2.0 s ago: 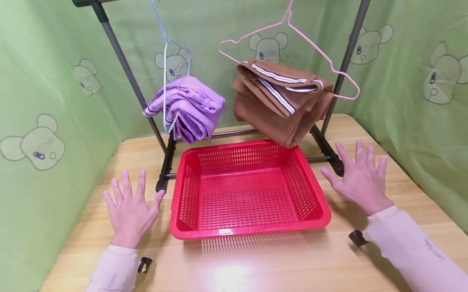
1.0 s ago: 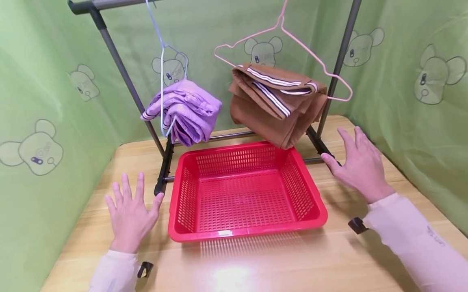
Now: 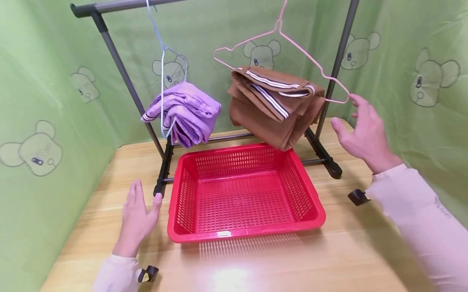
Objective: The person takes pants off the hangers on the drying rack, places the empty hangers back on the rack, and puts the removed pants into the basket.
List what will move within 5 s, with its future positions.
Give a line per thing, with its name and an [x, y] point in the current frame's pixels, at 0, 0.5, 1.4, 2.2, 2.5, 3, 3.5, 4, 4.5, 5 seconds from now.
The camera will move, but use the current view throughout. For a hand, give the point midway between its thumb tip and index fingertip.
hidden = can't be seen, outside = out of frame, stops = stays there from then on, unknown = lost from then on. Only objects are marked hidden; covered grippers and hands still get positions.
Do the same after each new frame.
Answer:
pink wire hanger: [279, 31] [279, 31] [279, 30] [279, 30] [279, 30] [277, 31] [280, 29] [279, 29] [282, 28] [284, 20]
left hand: [162, 186] [168, 185] [180, 189] [190, 195] [190, 194] [190, 195] [193, 196] stops
right hand: [352, 106] [355, 84] [338, 77] [325, 85] [322, 84] [318, 85] [321, 82] [322, 81] [322, 81] [324, 77]

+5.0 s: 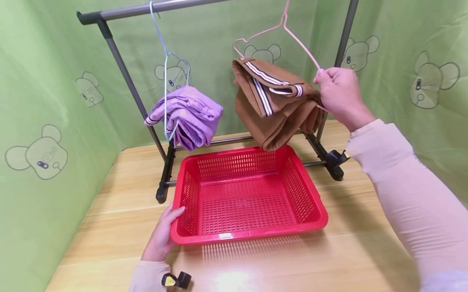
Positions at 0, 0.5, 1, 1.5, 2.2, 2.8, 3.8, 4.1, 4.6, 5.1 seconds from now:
pink wire hanger: [284, 25] [283, 23] [285, 21] [287, 20] [287, 23] [283, 28] [278, 38] [277, 40] [277, 44] [281, 43]
brown pants with striped waistband: [277, 102] [276, 102] [277, 101] [276, 102] [277, 105] [275, 109] [273, 115] [273, 116] [274, 119] [277, 118]
right hand: [324, 80] [324, 79] [327, 79] [330, 80] [332, 84] [330, 86] [326, 92] stops

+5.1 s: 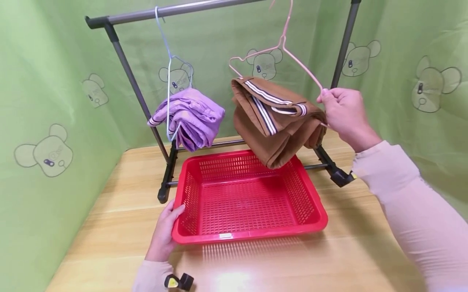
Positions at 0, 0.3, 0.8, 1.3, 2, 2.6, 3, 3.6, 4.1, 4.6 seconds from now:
pink wire hanger: [282, 47] [281, 48] [281, 48] [280, 52] [280, 55] [280, 57] [280, 58] [277, 59] [275, 59] [269, 62]
brown pants with striped waistband: [278, 121] [277, 122] [277, 124] [278, 127] [278, 129] [278, 131] [277, 132] [276, 133] [276, 132] [272, 134]
left hand: [197, 198] [191, 198] [174, 181] [202, 165] [230, 188] [231, 139] [238, 135] [246, 134] [246, 126] [252, 121]
right hand: [328, 98] [328, 99] [329, 100] [330, 103] [330, 105] [331, 106] [330, 107] [329, 108] [328, 108] [323, 111]

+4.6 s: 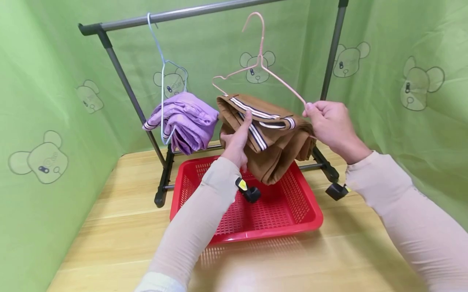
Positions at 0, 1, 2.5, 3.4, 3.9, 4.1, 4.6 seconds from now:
left hand: [246, 123] [267, 125] [268, 121] [268, 120] [265, 119] stops
right hand: [314, 111] [315, 113] [312, 113] [315, 109] [317, 119] [316, 120] [313, 121]

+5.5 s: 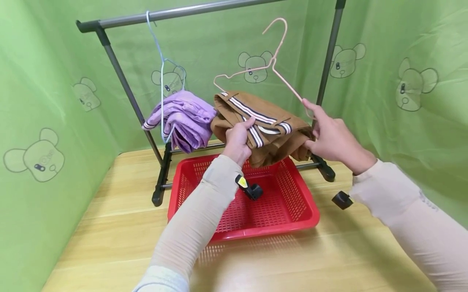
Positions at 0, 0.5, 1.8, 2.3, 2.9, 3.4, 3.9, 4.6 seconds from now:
pink wire hanger: [272, 67] [273, 64] [273, 72] [270, 73] [278, 71] [278, 71] [282, 70] [285, 70]
brown pants with striped waistband: [262, 128] [265, 123] [261, 115] [258, 116] [258, 115] [254, 115] stops
left hand: [263, 118] [266, 112] [261, 104] [256, 106] [255, 103] [250, 103] stops
right hand: [316, 120] [320, 114] [319, 118] [319, 123] [325, 130] [325, 131] [328, 129] [330, 126]

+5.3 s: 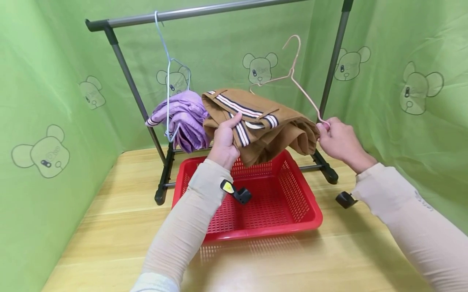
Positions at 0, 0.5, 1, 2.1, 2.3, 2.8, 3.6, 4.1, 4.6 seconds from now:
brown pants with striped waistband: [260, 126] [260, 130] [263, 138] [263, 149] [264, 150] [266, 152] [264, 158] [264, 163] [259, 170]
left hand: [252, 112] [254, 116] [256, 122] [257, 132] [258, 134] [260, 136] [257, 140] [257, 146] [253, 157]
right hand: [330, 129] [332, 126] [335, 124] [335, 122] stops

